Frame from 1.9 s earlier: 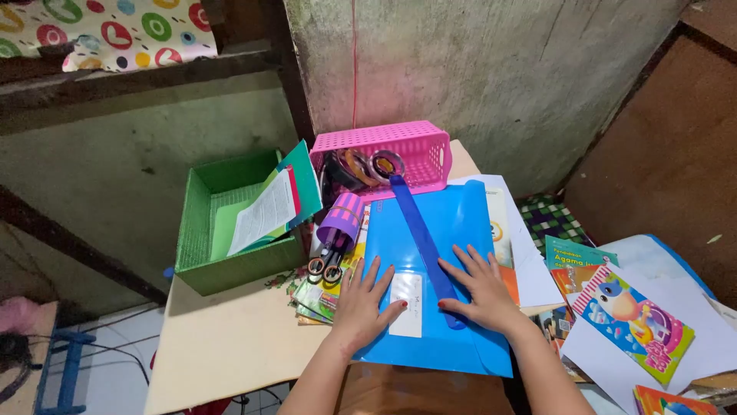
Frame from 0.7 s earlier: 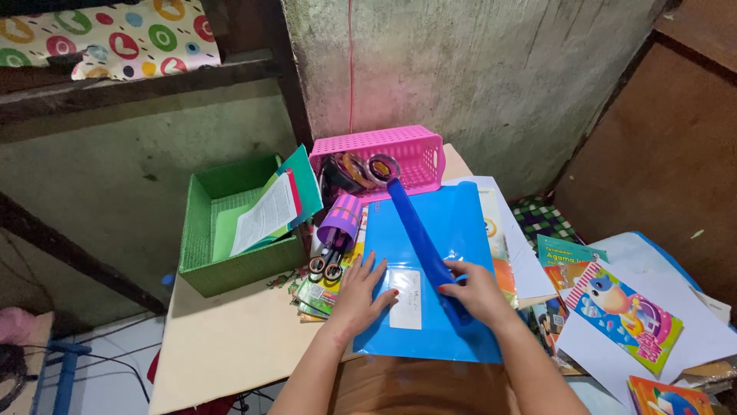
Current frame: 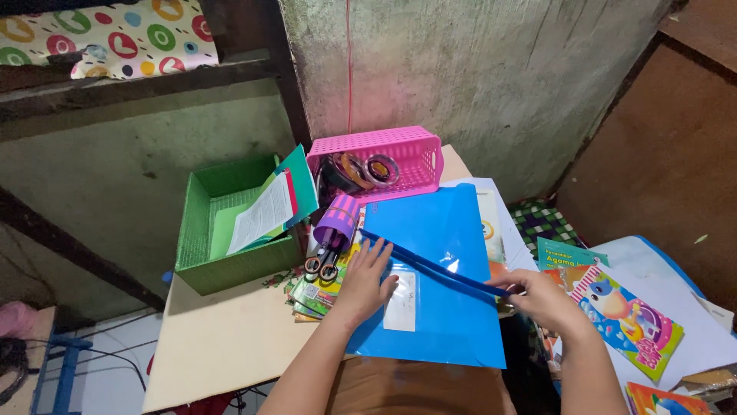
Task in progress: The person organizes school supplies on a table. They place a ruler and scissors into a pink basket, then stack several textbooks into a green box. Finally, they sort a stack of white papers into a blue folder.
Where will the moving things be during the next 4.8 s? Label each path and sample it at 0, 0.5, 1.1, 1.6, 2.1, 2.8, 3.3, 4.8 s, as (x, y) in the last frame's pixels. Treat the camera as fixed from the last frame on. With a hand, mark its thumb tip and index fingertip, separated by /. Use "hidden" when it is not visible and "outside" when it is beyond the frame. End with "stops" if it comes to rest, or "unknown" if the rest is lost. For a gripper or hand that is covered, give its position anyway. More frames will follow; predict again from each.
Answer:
purple pen cup: (337, 219) (337, 219) (337, 219) (336, 217) (337, 216) (344, 210) (362, 203) (389, 131)
black-handled scissors: (321, 264) (321, 264) (321, 264) (327, 259) (328, 259) (331, 237) (348, 234) (398, 121)
left hand: (396, 275)/(392, 245) (390, 287)/(388, 269) (323, 259)/(321, 244) (343, 274)/(322, 249) (339, 274)/(328, 242) (340, 255)/(324, 211) (365, 253)/(347, 214) (352, 217)/(332, 194)
right hand: (506, 297)/(486, 280) (505, 292)/(484, 277) (436, 259)/(418, 245) (349, 235)/(339, 207) (355, 233)/(341, 213) (370, 221)/(363, 198) (388, 217)/(381, 192) (442, 181)/(450, 170)

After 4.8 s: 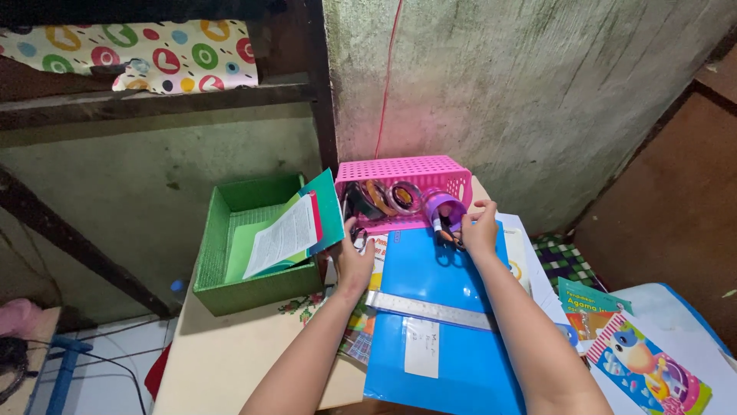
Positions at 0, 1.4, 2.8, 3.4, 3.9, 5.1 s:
left hand: (375, 248)/(356, 222) (371, 232)/(358, 237) (369, 226)/(343, 198) (391, 276)/(391, 258) (375, 305)/(374, 295) (362, 300)/(364, 295)
right hand: (467, 216)/(476, 205) (467, 197)/(470, 200) (458, 192)/(468, 171) (469, 249)/(466, 232) (535, 329)/(527, 316) (549, 324)/(539, 319)

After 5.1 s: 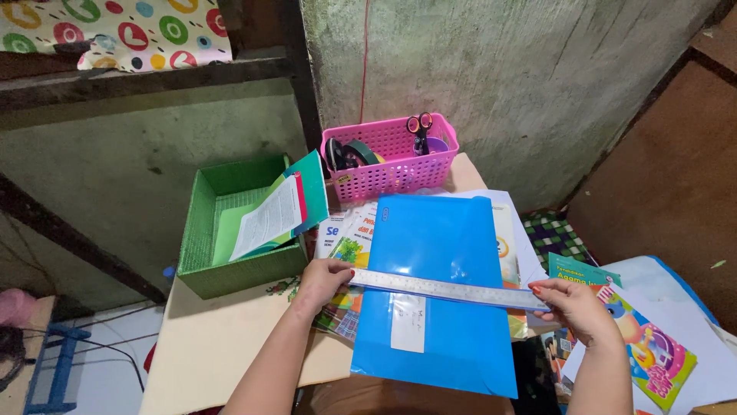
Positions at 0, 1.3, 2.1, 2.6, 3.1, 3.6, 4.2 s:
ruler in blue sleeve: (447, 290) (425, 114) (413, 106) (411, 128) stops
left hand: (353, 272)/(355, 268) (335, 133)/(338, 122) (328, 131)/(334, 135) (340, 135)/(341, 136) (353, 142)/(346, 134) (359, 176)/(346, 152) (318, 224)/(321, 201)
right hand: (537, 291)/(528, 286) (514, 107)/(519, 92) (475, 79)/(490, 79) (462, 102)/(476, 96) (451, 120)/(473, 104) (433, 160)/(455, 132) (381, 229)/(379, 199)

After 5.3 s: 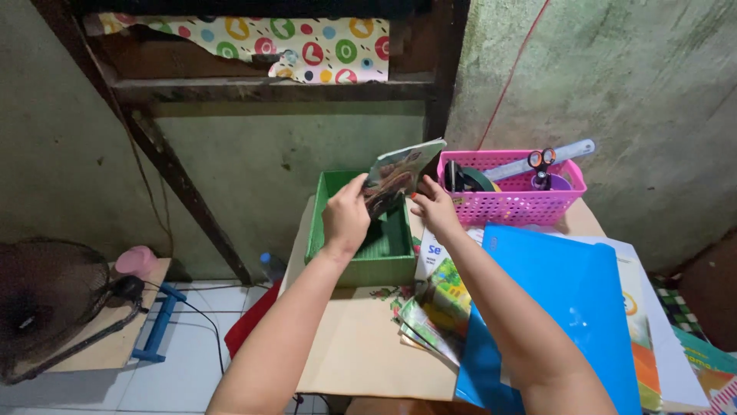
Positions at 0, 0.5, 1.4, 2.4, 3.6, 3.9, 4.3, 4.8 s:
blue plastic folder: (555, 317) (555, 317) (555, 317) (555, 317) (555, 317) (550, 329) (555, 330) (604, 333)
green Baca Tulis Al-Qur'an book: (398, 180) (361, 172) (367, 175) stops
left hand: (355, 192)/(369, 175) (313, 152)/(310, 136) (325, 191)/(326, 191) (326, 196)/(324, 189) (468, 293)/(468, 270) (480, 308)/(475, 287) (482, 312)/(477, 288) (517, 322)/(522, 298)
right hand: (411, 195)/(425, 175) (393, 174)/(399, 166) (396, 171)/(398, 162) (391, 192)/(402, 173) (557, 304)/(558, 280) (599, 341)/(609, 314) (608, 350)/(651, 324) (669, 349)/(688, 315)

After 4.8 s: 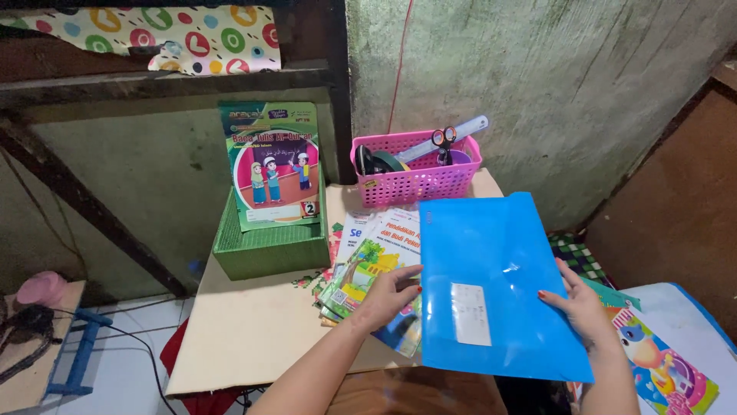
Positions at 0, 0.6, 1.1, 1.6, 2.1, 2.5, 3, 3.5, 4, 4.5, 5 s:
Pendidikan Agama Islam textbook: (385, 267) (393, 281) (390, 284) (369, 266) (331, 250) (305, 225) (280, 172) (280, 167) (288, 168) (282, 165) (275, 159)
left hand: (419, 287)/(425, 265) (367, 279)/(354, 264) (348, 284)/(350, 277) (313, 285)/(320, 277) (276, 283)/(281, 271) (254, 266)/(255, 249) (240, 207)/(236, 192) (247, 203)/(242, 192) (254, 198)/(249, 188) (260, 201)/(250, 190) (331, 223)/(326, 202)
right hand: (541, 290)/(558, 259) (532, 297)/(547, 266) (424, 315)/(424, 286) (412, 299)/(417, 266) (387, 288)/(389, 260) (367, 264)/(368, 232) (334, 208)/(333, 178) (322, 205)/(319, 180) (326, 200)/(328, 179) (329, 204)/(336, 178) (379, 231)/(389, 200)

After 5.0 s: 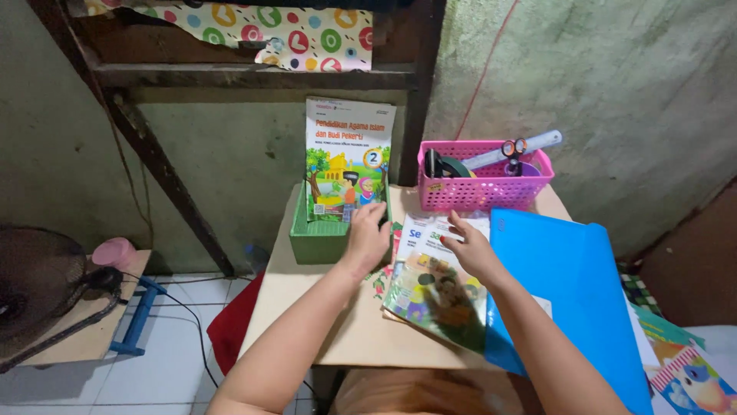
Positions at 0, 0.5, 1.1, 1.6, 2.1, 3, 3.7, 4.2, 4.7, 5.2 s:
Bahasa Indonesia textbook: (440, 280) (448, 281) (446, 283) (438, 268) (398, 235) (351, 167) (353, 171) stops
Seni Rupa textbook: (412, 235) (412, 235) (412, 235) (412, 235) (412, 235) (412, 235) (412, 235) (412, 235) (412, 235) (439, 275)
left hand: (392, 227)/(388, 206) (419, 290)/(410, 269) (415, 307)/(407, 285) (401, 294)/(401, 268) (357, 273)/(353, 249) (321, 200)/(313, 185) (308, 185)/(304, 194) (331, 202)/(317, 178) (393, 240)/(392, 223) (398, 287)/(388, 278)
right hand: (442, 241)/(453, 212) (471, 295)/(486, 262) (468, 304)/(473, 271) (470, 298)/(475, 268) (445, 273)/(449, 253) (383, 201)/(389, 179) (383, 206)/(391, 187) (399, 208)/(404, 191) (459, 251)/(465, 227) (474, 297)/(473, 268)

